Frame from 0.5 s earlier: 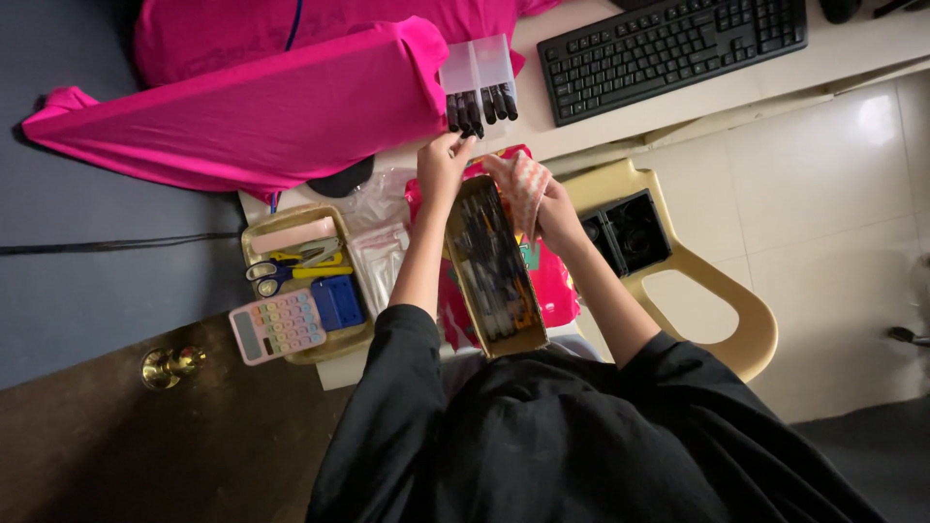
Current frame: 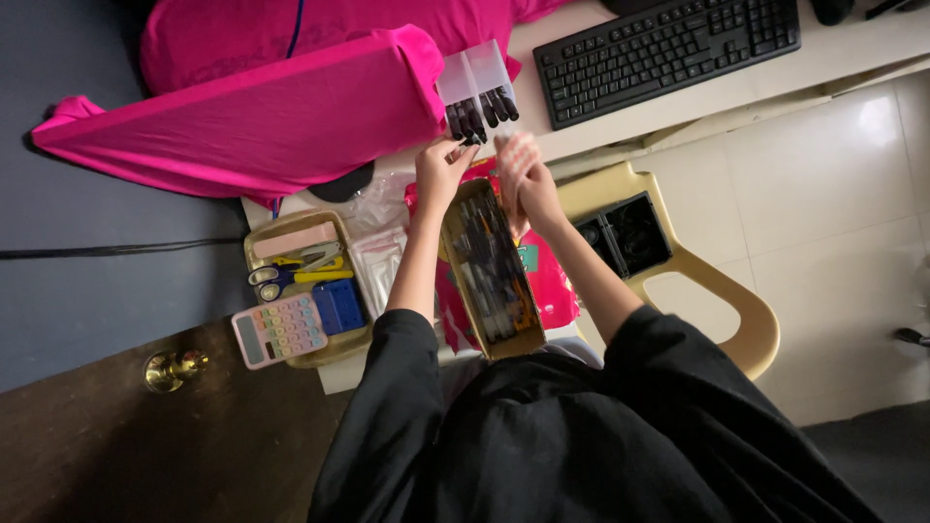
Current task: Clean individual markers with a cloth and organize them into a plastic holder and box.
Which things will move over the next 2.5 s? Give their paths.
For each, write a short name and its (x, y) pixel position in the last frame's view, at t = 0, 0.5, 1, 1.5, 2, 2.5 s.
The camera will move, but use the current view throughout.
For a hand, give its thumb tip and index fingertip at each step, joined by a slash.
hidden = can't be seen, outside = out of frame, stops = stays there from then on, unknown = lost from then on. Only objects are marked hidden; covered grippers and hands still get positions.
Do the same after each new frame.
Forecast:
pink and white patterned cloth: (516, 171) (500, 160) (497, 158) (498, 158) (506, 178) (509, 182)
left hand: (477, 148)/(457, 160) (471, 144)/(455, 152) (473, 147)/(466, 144) (473, 150)/(465, 150) (467, 142)/(453, 155) (463, 139)/(449, 141)
right hand: (512, 168)/(505, 163) (491, 152)/(488, 151) (490, 154)/(484, 157) (490, 153)/(487, 149) (501, 167)/(492, 154) (504, 172)/(494, 162)

